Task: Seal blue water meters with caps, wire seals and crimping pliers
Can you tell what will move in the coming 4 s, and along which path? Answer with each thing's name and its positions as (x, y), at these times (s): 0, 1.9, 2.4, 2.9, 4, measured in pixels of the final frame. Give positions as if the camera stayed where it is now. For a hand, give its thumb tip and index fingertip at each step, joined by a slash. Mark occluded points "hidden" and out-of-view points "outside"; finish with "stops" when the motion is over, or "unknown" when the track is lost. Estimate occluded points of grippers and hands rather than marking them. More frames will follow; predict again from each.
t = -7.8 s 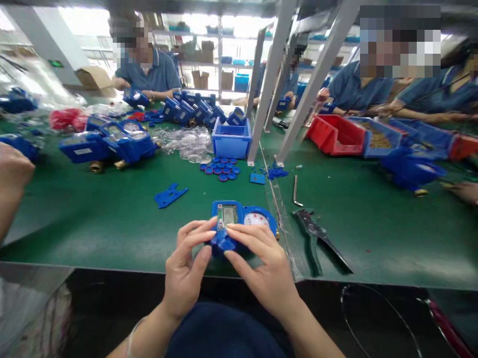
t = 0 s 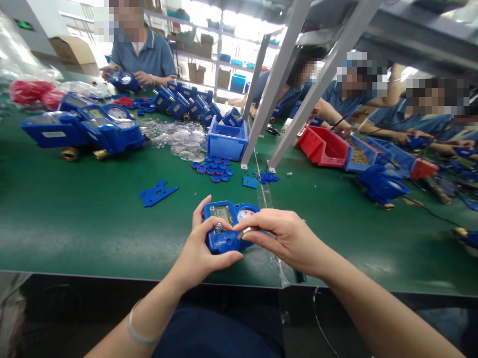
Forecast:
blue water meter: (230, 224) hidden hidden (223, 228) (232, 238)
metal hex key: (245, 231) hidden hidden (215, 216) (233, 212)

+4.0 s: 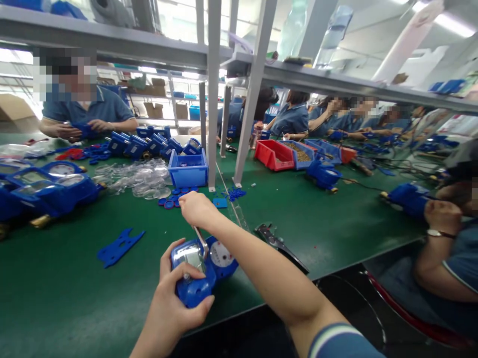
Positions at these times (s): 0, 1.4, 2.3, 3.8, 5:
blue water meter: (203, 266) (205, 256) (206, 258) (207, 285) (210, 286)
metal hex key: (201, 240) (231, 218) stops
left hand: (206, 283)/(199, 276) (203, 284)/(199, 269) (203, 289)/(198, 271) (201, 323)/(198, 313) (203, 338)/(200, 313)
right hand: (178, 204)/(177, 206) (218, 210)/(220, 212) (205, 238)/(210, 234) (239, 196)/(243, 198) (178, 253)/(181, 254)

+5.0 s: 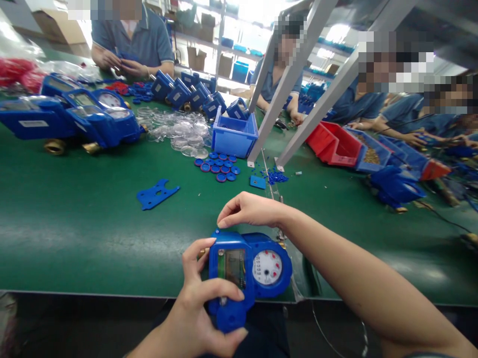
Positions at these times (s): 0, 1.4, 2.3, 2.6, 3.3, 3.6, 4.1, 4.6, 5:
blue water meter: (246, 273) (243, 269) (243, 247) (245, 243) stops
left hand: (233, 320)/(236, 299) (232, 306)/(229, 293) (240, 278)/(235, 255) (243, 270)/(237, 250) (245, 270)/(239, 250) (245, 270)/(238, 251) (245, 267)/(237, 249) (245, 265)/(235, 248) (245, 265)/(234, 246)
right hand: (219, 228)/(218, 228) (258, 205)/(255, 204) (274, 255)/(273, 251) (261, 265)/(262, 262) (272, 271)/(267, 250) (267, 277)/(264, 267) (274, 273)/(270, 251) (286, 252)/(274, 238) (290, 186)/(289, 186)

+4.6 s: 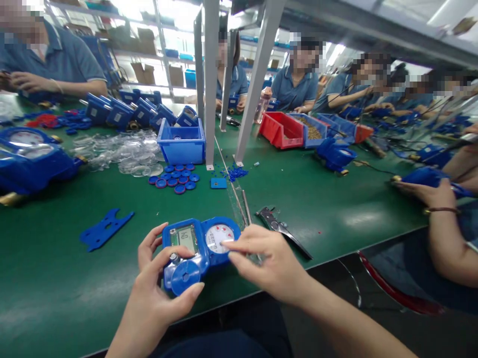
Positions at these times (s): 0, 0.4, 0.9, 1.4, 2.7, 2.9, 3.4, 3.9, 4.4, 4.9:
left hand: (196, 272)/(188, 258) (196, 272)/(188, 256) (197, 273)/(189, 255) (181, 290)/(188, 251) (200, 279)/(198, 254) stops
right hand: (232, 245)/(222, 235) (249, 178)/(249, 178) (243, 174)/(246, 175) (257, 232)/(256, 235) (208, 299)/(209, 304) (207, 311)/(203, 300) (216, 303)/(212, 301) (210, 298)/(207, 296) (210, 309)/(204, 294) (221, 304)/(215, 298)

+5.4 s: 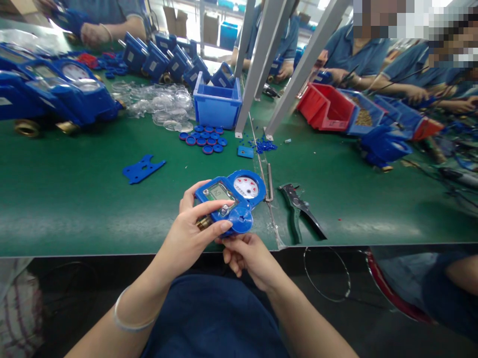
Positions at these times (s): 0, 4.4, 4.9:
right hand: (221, 237)/(218, 247) (208, 124)/(214, 130) (203, 89)/(211, 100)

